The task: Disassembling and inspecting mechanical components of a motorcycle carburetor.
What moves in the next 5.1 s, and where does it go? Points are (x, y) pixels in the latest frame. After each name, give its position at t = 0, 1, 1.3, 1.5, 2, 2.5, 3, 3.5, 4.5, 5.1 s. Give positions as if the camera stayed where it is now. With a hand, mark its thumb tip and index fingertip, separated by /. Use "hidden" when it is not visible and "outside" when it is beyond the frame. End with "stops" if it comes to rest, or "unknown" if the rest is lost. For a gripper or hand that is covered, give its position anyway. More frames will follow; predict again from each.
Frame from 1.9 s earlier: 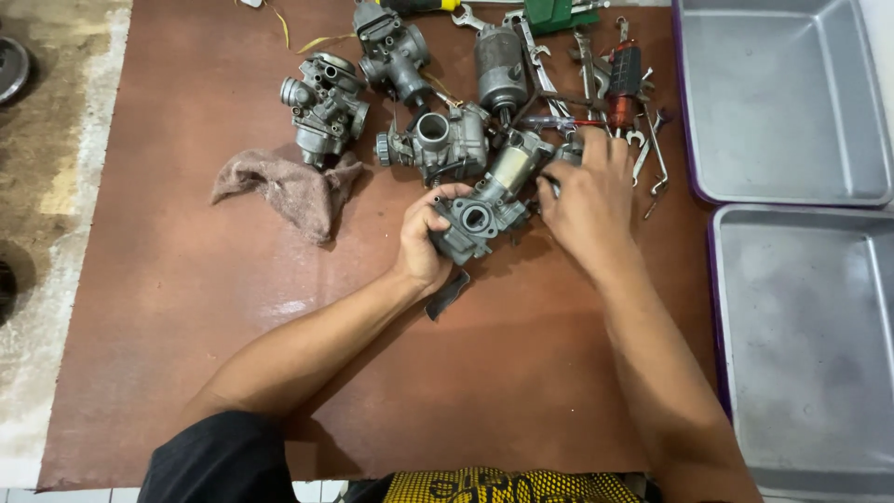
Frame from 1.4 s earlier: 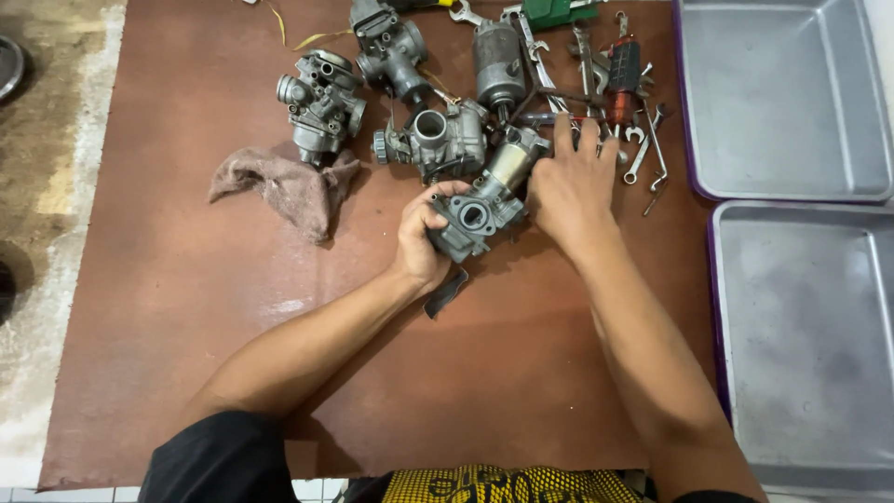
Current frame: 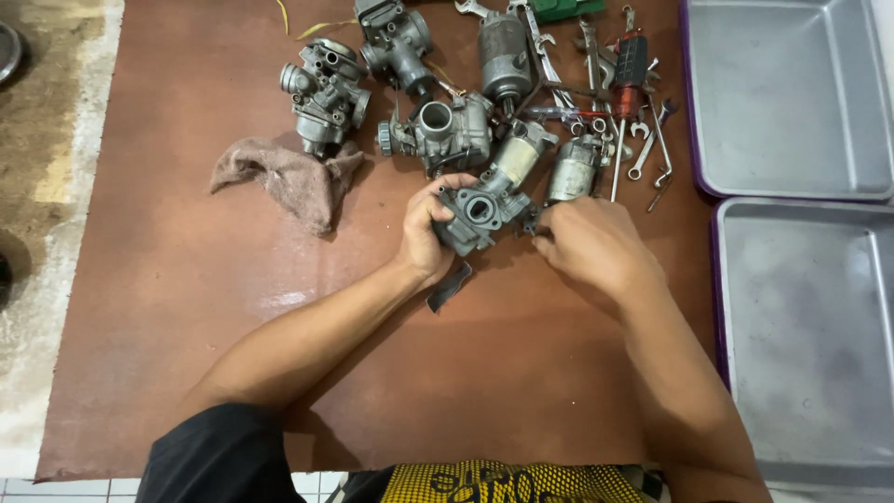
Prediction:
grey carburetor with oval flange: (478, 215) (477, 209) (476, 209) (477, 206) (468, 196) (473, 199) (473, 198) (477, 193) (489, 206) (487, 206)
left hand: (449, 214)/(478, 177) (444, 211)/(476, 176) (444, 209)/(474, 172) (442, 206)/(473, 167) (430, 195)/(466, 153) (433, 199)/(469, 158) (429, 196)/(469, 153) (437, 183)/(474, 161) (460, 153)/(524, 188) (457, 161)/(508, 189)
right hand: (540, 247)/(553, 246) (541, 204)/(527, 181) (540, 247)/(538, 232) (546, 234)/(541, 231) (502, 244)/(500, 239) (510, 256)/(514, 244) (537, 219)/(533, 176) (520, 199)/(523, 151) (567, 172)/(541, 143) (611, 135)/(626, 135)

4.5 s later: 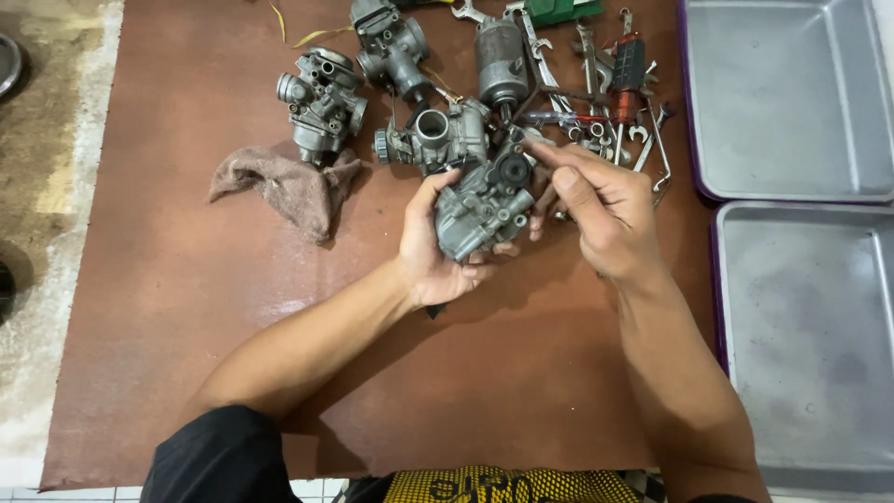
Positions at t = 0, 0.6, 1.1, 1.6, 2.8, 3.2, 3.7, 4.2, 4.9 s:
long screwdriver with red and black handle: (619, 145) (618, 144) (642, 144) (771, 90) (785, 84) (790, 78) (788, 73) (781, 73) (763, 56)
left hand: (453, 155)/(518, 190) (452, 163)/(502, 190) (462, 173)/(503, 199) (464, 188)/(517, 204) (440, 188)/(493, 196) (438, 186)/(492, 195) (436, 187)/(490, 193) (438, 189)/(489, 194) (444, 195)/(494, 208)
right hand: (560, 173)/(534, 144) (606, 135)/(621, 135) (646, 119)/(643, 117) (812, 66)/(803, 14) (892, 101)/(782, 77) outside/(789, 68) (886, 78)/(783, 65) outside/(772, 68) outside/(733, 61)

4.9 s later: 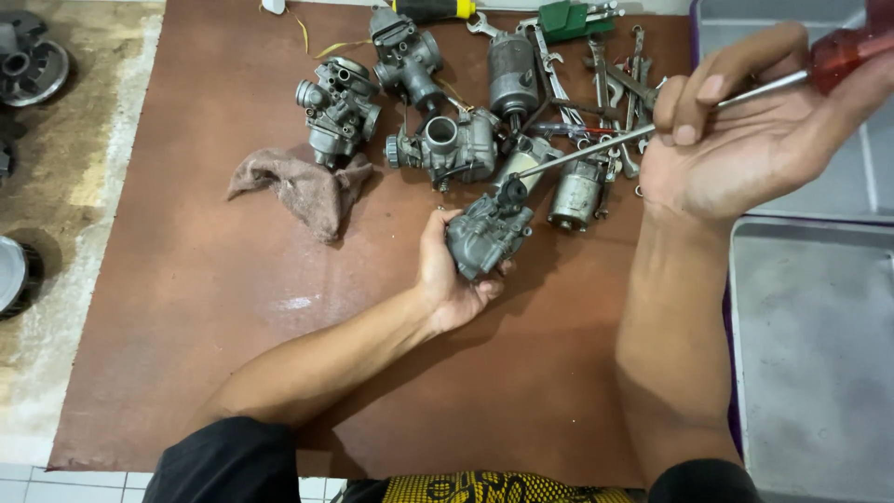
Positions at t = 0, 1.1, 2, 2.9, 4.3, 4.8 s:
grey carburetor with oval flange: (487, 232) (508, 248) (512, 250) (508, 242) stops
long screwdriver with red and black handle: (765, 89) (751, 61) (646, 31) (614, 26) (643, 28) (627, 45)
left hand: (456, 210)/(505, 223) (481, 225)/(533, 241) (487, 232)/(533, 251) (480, 225)/(527, 240) stops
right hand: outside/(737, 92) (855, 59)/(791, 1) outside outside/(612, 12) (686, 5)/outside (637, 2)/outside

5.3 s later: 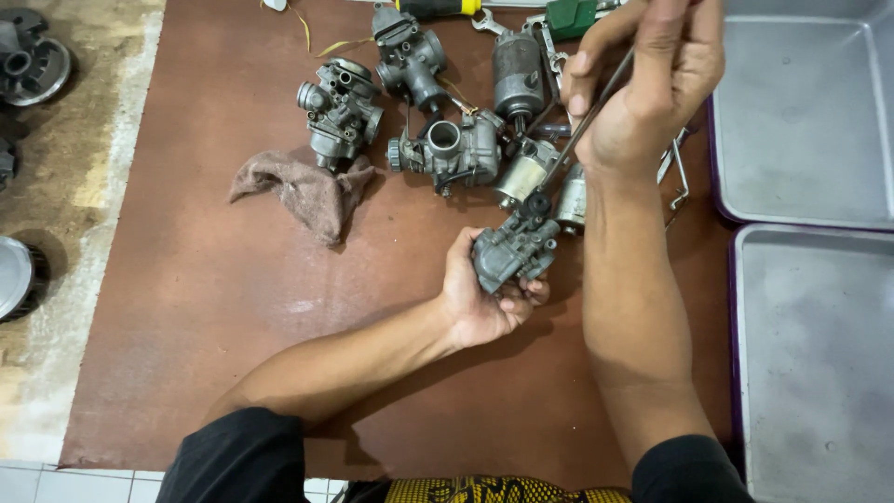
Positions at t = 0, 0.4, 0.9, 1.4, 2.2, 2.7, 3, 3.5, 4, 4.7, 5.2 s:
grey carburetor with oval flange: (515, 247) (514, 247) (514, 246) (510, 243) (491, 222) stops
long screwdriver with red and black handle: (647, 34) (643, 33) (679, 28) (702, 19) (528, 145) (526, 148) (528, 146) (522, 149) (524, 143) stops
left hand: (487, 230)/(533, 246) (489, 230)/(537, 246) (486, 229)/(534, 245) (482, 226)/(535, 239) (460, 194)/(491, 215) (455, 192)/(484, 214) stops
right hand: (675, 0)/outside outside (731, 7)/outside outside (522, 167)/(528, 176) (521, 165)/(526, 176) (523, 169)/(530, 175) (523, 168)/(528, 175) (526, 168)/(534, 167) (525, 171)/(529, 165) (524, 161)/(533, 167)

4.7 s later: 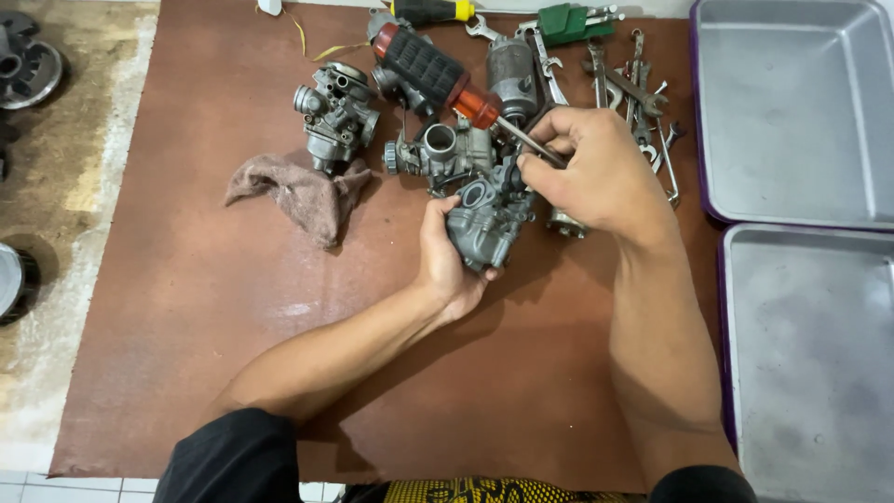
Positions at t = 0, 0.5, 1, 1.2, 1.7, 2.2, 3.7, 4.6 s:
grey carburetor with oval flange: (487, 219) (486, 219) (486, 216) (484, 214) (481, 211) (455, 181) (469, 199) (473, 200)
long screwdriver with red and black handle: (522, 137) (525, 137) (519, 140) (529, 132) (534, 134) (563, 175) (717, 124) (741, 66)
left hand: (452, 185)/(479, 205) (452, 184)/(477, 205) (449, 180)/(477, 201) (449, 182)/(477, 201) (441, 183)/(473, 203) (412, 158)/(443, 174) (430, 175)/(469, 179) (436, 181)/(482, 191)
right hand: (522, 166)/(526, 161) (521, 157)/(530, 163) (528, 154)/(525, 164) (527, 159)/(533, 161) (537, 163)/(536, 157) (569, 199)/(563, 194) (755, 143)/(703, 84) (774, 76)/(746, 28)

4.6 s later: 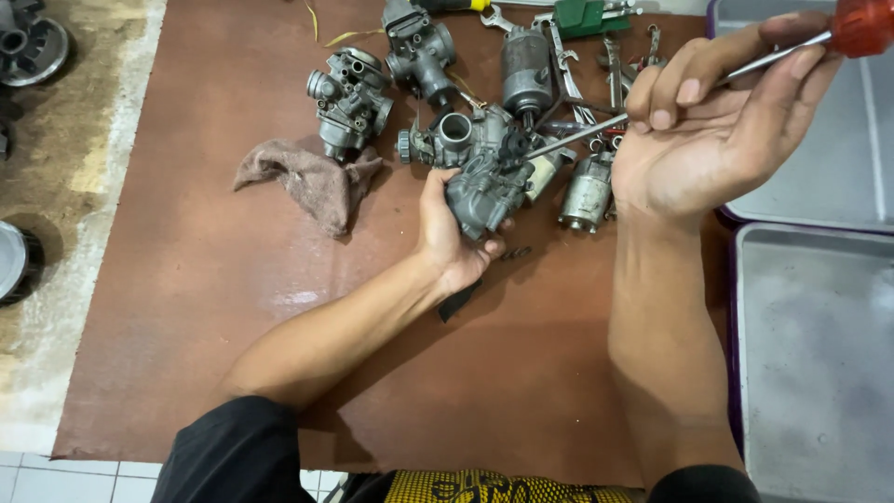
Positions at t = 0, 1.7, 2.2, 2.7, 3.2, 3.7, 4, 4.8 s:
grey carburetor with oval flange: (487, 190) (491, 195) (489, 189) (485, 184) (488, 188) (485, 180) (470, 162) (442, 125)
long screwdriver with red and black handle: (782, 54) hidden hidden (767, 31) (775, 46) (781, 70) (762, 87) (671, 168)
left hand: (451, 170)/(496, 181) (459, 174)/(502, 189) (455, 168)/(496, 181) (453, 164)/(493, 176) (454, 167)/(495, 179) (447, 161)/(485, 168) (427, 147)/(462, 153) (395, 114)/(424, 130)

